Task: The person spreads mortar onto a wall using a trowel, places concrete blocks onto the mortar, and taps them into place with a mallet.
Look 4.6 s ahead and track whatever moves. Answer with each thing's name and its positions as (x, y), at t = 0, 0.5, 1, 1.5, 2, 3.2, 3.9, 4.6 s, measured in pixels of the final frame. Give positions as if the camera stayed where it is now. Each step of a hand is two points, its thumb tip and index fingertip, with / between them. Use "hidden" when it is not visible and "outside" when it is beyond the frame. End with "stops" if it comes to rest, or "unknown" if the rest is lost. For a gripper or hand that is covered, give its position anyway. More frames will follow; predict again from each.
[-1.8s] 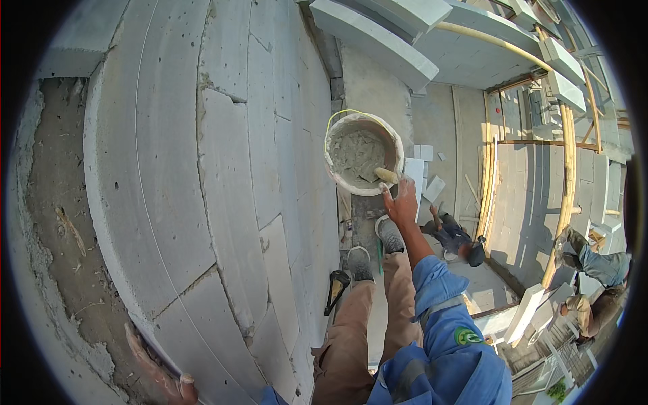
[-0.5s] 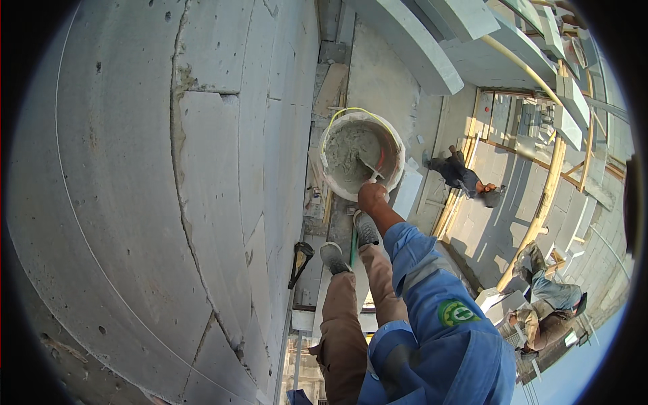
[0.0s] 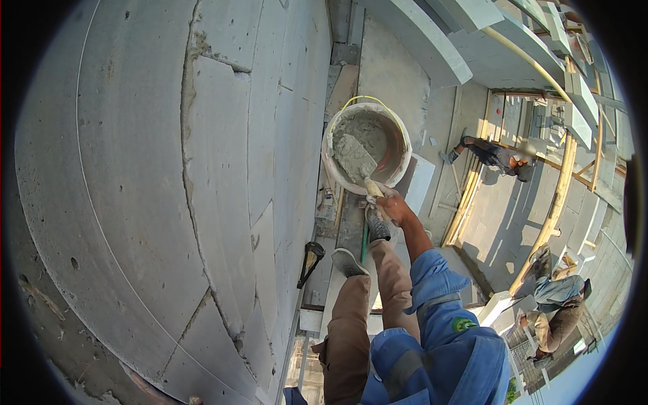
trowel with wooden handle: (361, 170) (394, 201) (229, 31) hidden (108, 238) (271, 187) (210, 262) (91, 132)
left hand: (188, 393)/(136, 368) (210, 377)/(147, 353) (215, 374)/(147, 347) (212, 371)/(148, 346) (210, 370)/(146, 350) (203, 376)/(143, 350) stops
right hand: (375, 202)/(370, 186) (404, 272)/(409, 232) (281, 99)/(269, 62) (247, 54)/outside (249, 313)/(175, 264) (330, 261)/(332, 212) (285, 306)/(265, 275) (246, 275)/(194, 138)

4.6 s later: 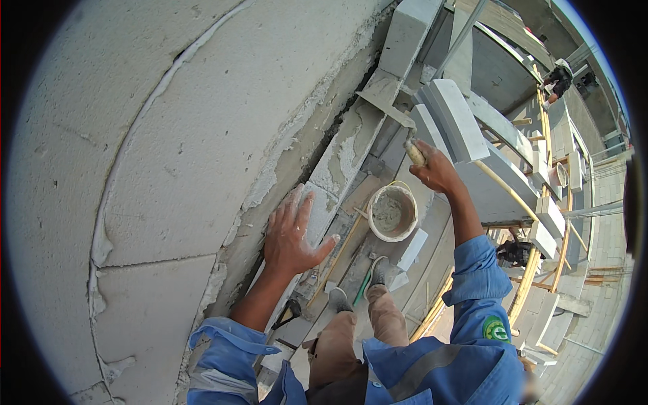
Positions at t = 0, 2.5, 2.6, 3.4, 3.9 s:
trowel with wooden handle: (398, 120) (395, 230) (393, 227) (345, 232) (330, 236)
left hand: (329, 238)/(309, 193) (227, 350)/(194, 323) (232, 348)/(198, 318) (262, 335)/(236, 316) (255, 338)/(227, 321)
right hand: (414, 169)/(415, 142) (394, 241)/(391, 244) (396, 241)/(392, 242) (361, 259)/(366, 246) (361, 277)/(356, 256)

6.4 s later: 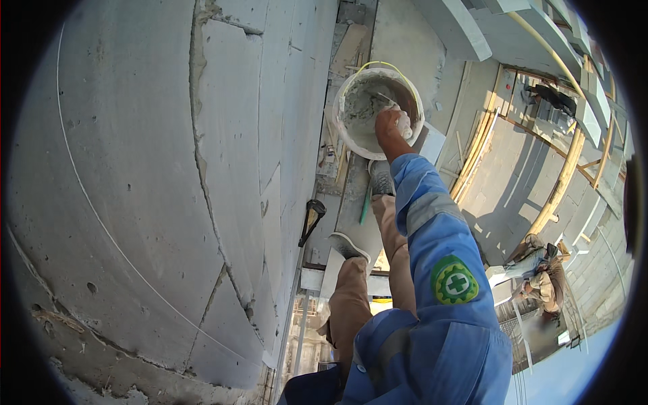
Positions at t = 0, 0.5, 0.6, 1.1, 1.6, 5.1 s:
trowel with wooden handle: (383, 100) (389, 131) (391, 131) (339, 43) hidden (373, 119)
long light-grey concrete block: (456, 25) (456, 25) (456, 25) (456, 25) (456, 25) (466, 37)
right hand: (386, 126)/(390, 116) (404, 155)/(407, 144) (415, 160)/(417, 143) (488, 123)/(488, 53) unknown

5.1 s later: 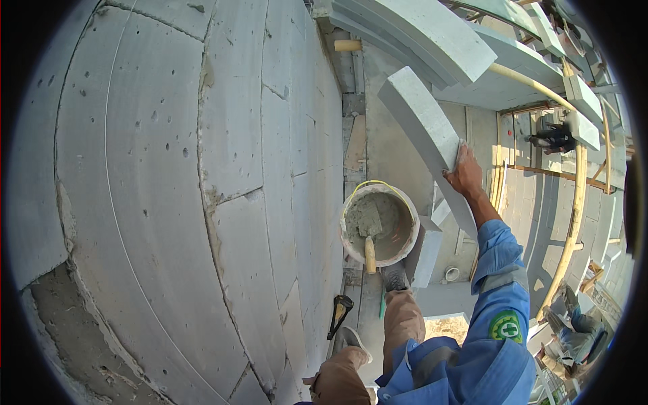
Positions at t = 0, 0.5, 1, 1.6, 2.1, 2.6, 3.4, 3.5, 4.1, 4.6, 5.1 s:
long light-grey concrete block: (435, 142) (469, 313) outside outside outside outside (178, 386) (176, 385) (181, 385) stops
right hand: (447, 175)/(464, 143) (502, 365)/(530, 306) unknown

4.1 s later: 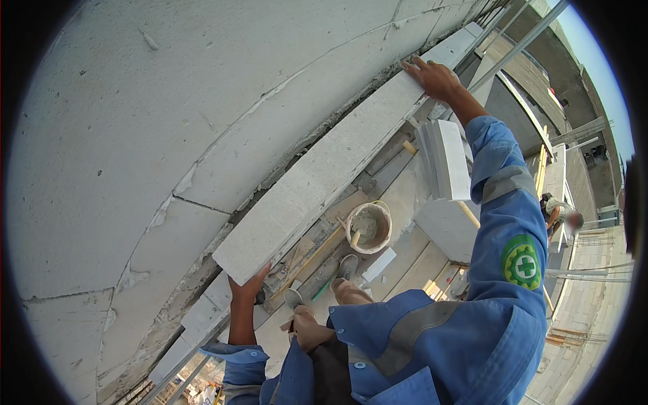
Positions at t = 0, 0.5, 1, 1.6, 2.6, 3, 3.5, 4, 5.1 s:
left hand: (270, 267)/(254, 251) (269, 266)/(253, 252) (269, 267)/(255, 252) (267, 268)/(253, 255) (267, 269)/(256, 255) (269, 268)/(258, 253) (270, 267)/(257, 249) (274, 261)/(261, 239) (227, 266)/(212, 258)
right hand: (428, 86)/(404, 63) (430, 86)/(404, 63) (429, 85)/(405, 62) (429, 86)/(406, 64) (425, 83)/(403, 63) (427, 85)/(406, 64) (428, 92)/(417, 65) (405, 336)/(418, 334) (320, 291)/(326, 293)

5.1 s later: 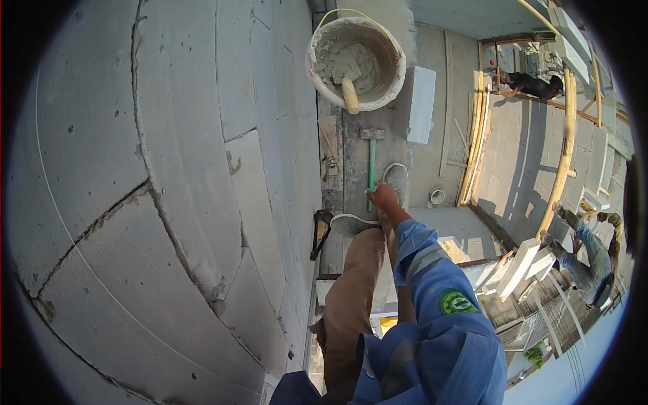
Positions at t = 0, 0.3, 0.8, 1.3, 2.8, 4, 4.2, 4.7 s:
mallet with green handle: (372, 162) (367, 159) (412, 178) hidden hidden hidden hidden hidden
left hand: (197, 356)/(185, 350) (196, 375)/(180, 377) outside/(169, 379) unknown
right hand: (364, 192)/(375, 185) (355, 173)/(368, 167) (415, 204)/(424, 216) unknown

